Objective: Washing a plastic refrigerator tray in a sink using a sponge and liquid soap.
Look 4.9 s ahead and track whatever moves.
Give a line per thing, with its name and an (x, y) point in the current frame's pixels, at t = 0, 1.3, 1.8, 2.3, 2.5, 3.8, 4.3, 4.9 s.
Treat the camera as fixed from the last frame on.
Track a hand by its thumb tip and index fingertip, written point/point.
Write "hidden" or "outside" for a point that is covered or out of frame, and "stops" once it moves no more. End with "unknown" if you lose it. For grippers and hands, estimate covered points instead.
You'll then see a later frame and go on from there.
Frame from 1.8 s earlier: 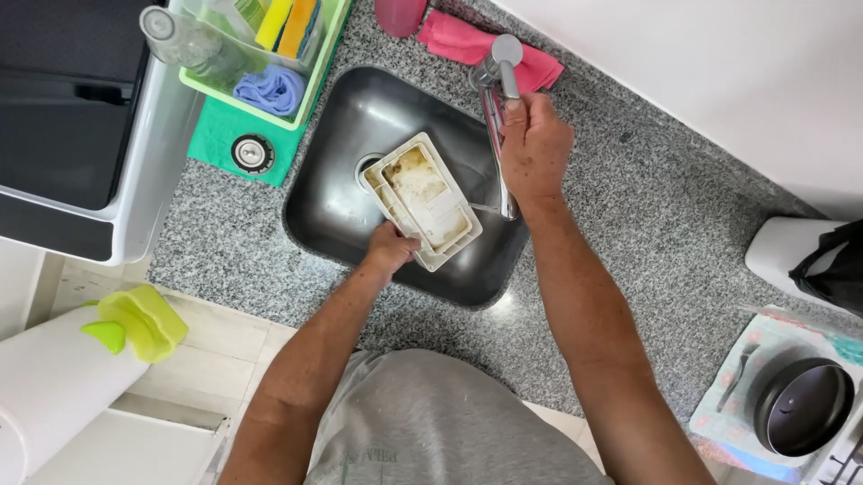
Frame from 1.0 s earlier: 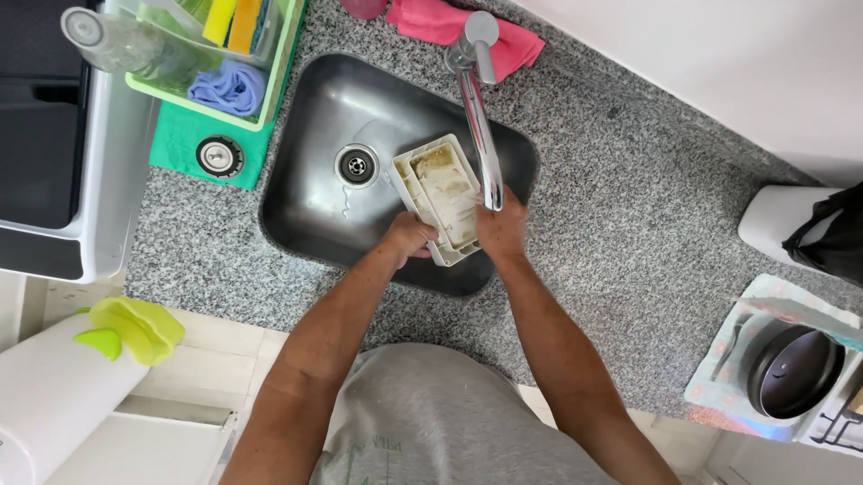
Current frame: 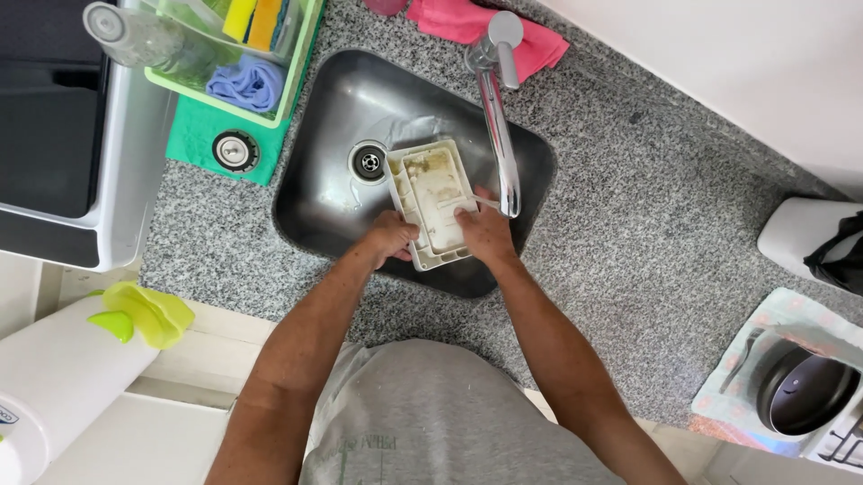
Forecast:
white plastic refrigerator tray: (434, 203) (414, 185) (381, 173) (389, 173) (387, 165) (392, 180) stops
left hand: (423, 234)/(418, 227) (424, 232)/(414, 217) (405, 215)/(395, 205) (413, 213)/(406, 203) (412, 205)/(406, 195) (419, 220)/(411, 210) stops
right hand: (458, 211)/(476, 192) (477, 253)/(482, 241) (484, 253)/(487, 245) (487, 253)/(489, 245) (489, 246)/(490, 239) (487, 253)/(488, 249) stops

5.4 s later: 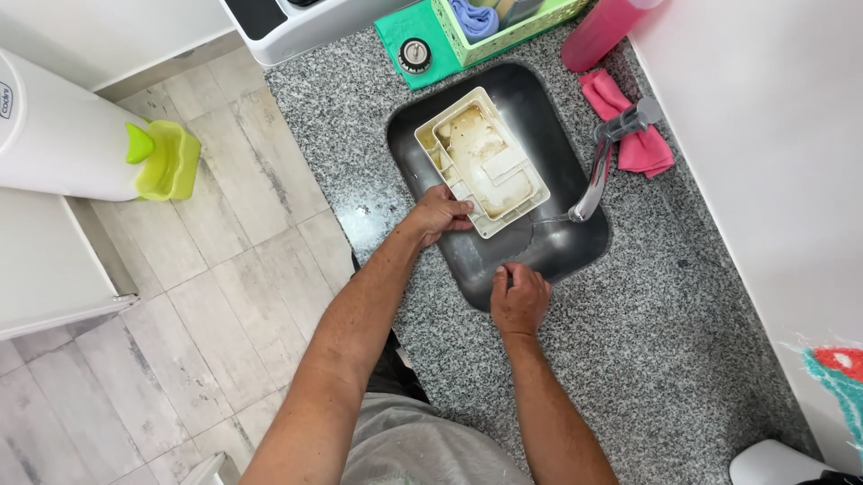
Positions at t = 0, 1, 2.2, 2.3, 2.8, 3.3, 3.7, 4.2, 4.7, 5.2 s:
white plastic refrigerator tray: (481, 162) (484, 163) (485, 167) (485, 167) (475, 176) (465, 179) (486, 168) (476, 170) (470, 195) (470, 195)
left hand: (476, 205)/(474, 194) (472, 209)/(473, 192) (473, 210)/(469, 204) (473, 209)/(470, 202) (475, 207)/(458, 204) (473, 200)/(451, 193) (475, 206)/(459, 188) (479, 192)/(459, 183) (456, 211)/(445, 207) (451, 206)/(440, 206)
right hand: (500, 270)/(503, 270) (500, 270)/(504, 270) (500, 269)/(504, 270) (501, 269)/(504, 270) (499, 269)/(501, 271) (498, 268)/(500, 272) (497, 267)/(500, 273) (499, 264)/(501, 269) (533, 261)/(532, 261) (618, 21)/(680, 21)

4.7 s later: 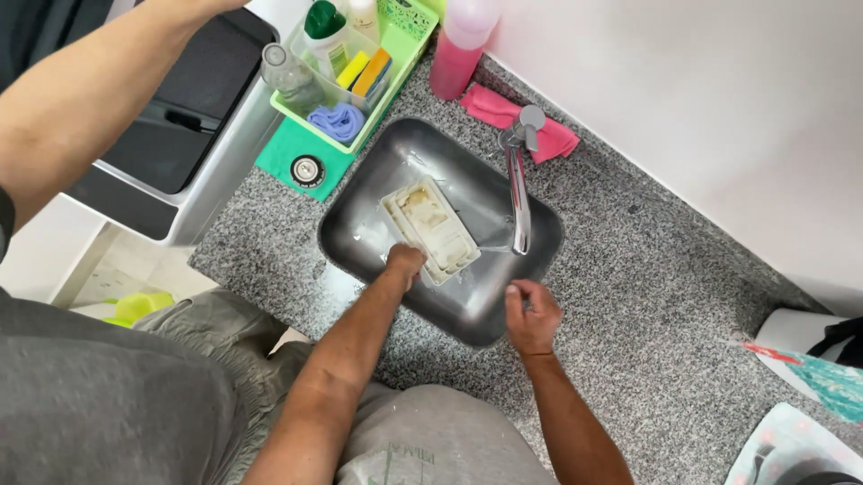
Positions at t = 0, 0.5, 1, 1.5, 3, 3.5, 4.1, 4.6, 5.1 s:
pink liquid soap bottle: (461, 47) (461, 47) (470, 39) (490, 62) (551, 327) stops
left hand: (426, 253)/(414, 251) (419, 257)/(410, 258) (404, 266)/(399, 249) (412, 273)/(406, 262) (434, 290)/(431, 255) (329, 272)/(346, 264) (444, 300)/(442, 282) (445, 296)/(445, 289) (446, 296)/(445, 296)
right hand: (512, 285)/(512, 285) (470, 77)/(524, 43) (441, 45)/(484, 4) (465, 71)/(512, 37) (531, 348)/(581, 322) (536, 339)/(603, 330) (529, 341)/(595, 326) stops

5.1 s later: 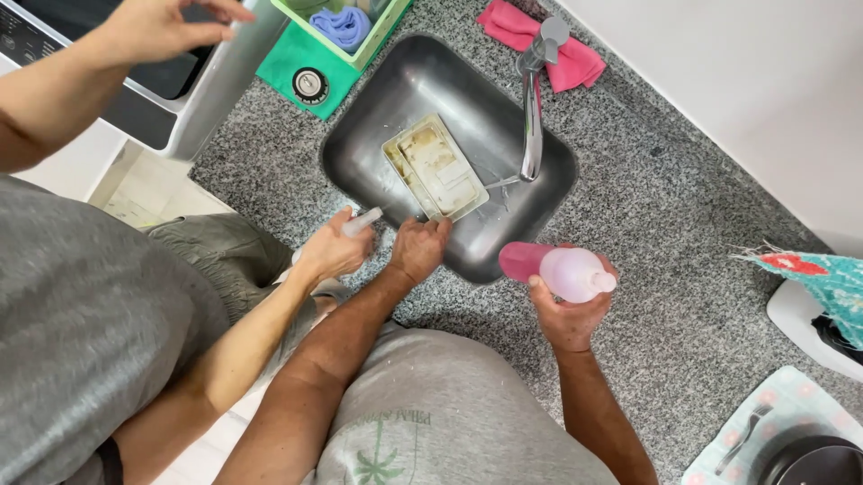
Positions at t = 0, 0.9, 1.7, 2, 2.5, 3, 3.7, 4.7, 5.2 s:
pink liquid soap bottle: (557, 269) (563, 269) (547, 271) (542, 257) (504, 265) (506, 256) (495, 237) (488, 95) outside
yellow-orange sponge with green scourer: hidden hidden (431, 142) (391, 157) (361, 155) (365, 155) (365, 155) (371, 190) (362, 165)
left hand: (445, 232)/(445, 233) (445, 233)/(443, 236) (456, 160)/(432, 141) (419, 170)/(405, 167) (374, 164)/(363, 165) (379, 167)/(367, 166) (380, 169)/(367, 164) (383, 204)/(378, 204) (380, 187)/(376, 186)
right hand: (527, 273)/(595, 254) (530, 271)/(605, 259) (516, 275)/(579, 250) (506, 259)/(560, 234) (466, 247)/(489, 227) (453, 237)/(482, 225) (455, 209)/(484, 197) (474, 93)/(538, 37) unknown

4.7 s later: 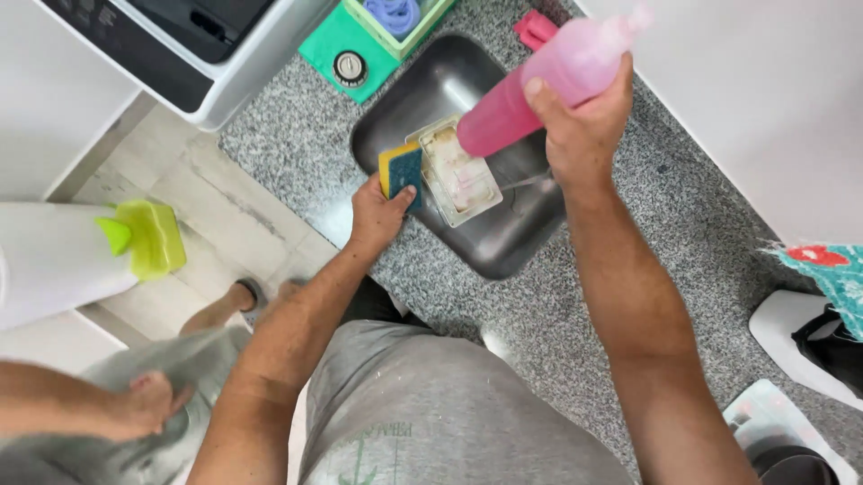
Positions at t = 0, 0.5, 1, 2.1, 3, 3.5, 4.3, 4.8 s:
pink liquid soap bottle: (546, 84) outside outside outside hidden hidden hidden hidden
yellow-orange sponge with green scourer: (402, 174) (396, 159) (402, 145) (407, 128) (504, 180) (466, 159) (466, 170) (464, 183)
left hand: (412, 189)/(406, 188) (406, 174)/(401, 173) (409, 159)/(405, 153) (411, 138)/(410, 134) (467, 212)/(463, 188) (422, 167)/(403, 157) (438, 160)/(416, 153) (444, 164)/(418, 152)

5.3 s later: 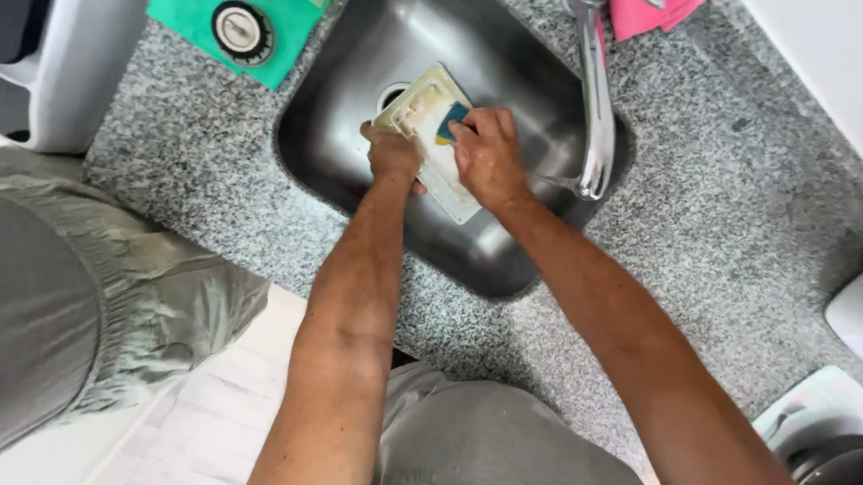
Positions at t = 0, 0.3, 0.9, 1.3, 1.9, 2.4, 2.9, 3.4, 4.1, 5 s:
white plastic refrigerator tray: (434, 140) (445, 126) (449, 121) (453, 124) (446, 128) (436, 122) stops
yellow-orange sponge with green scourer: (453, 125) (444, 132) (455, 117) (458, 124) (479, 147) (479, 143) (460, 122) (458, 124) (458, 144) (451, 145)
left hand: (424, 131)/(374, 118) (415, 130)/(370, 116) (414, 123)/(368, 115) (417, 124)/(368, 114) (410, 123)/(368, 115) (385, 132)/(358, 129) (416, 162)/(408, 76) (423, 175)/(425, 68) (410, 175)/(420, 73) (411, 178)/(413, 74)
right hand: (461, 138)/(456, 123) (448, 151)/(448, 136) (434, 170)/(450, 117) (446, 144)/(451, 119) (484, 156)/(482, 137) (479, 159)/(487, 139) (461, 151)/(461, 120) (459, 148)/(464, 120) (457, 158)/(466, 150) (438, 160)/(451, 163)

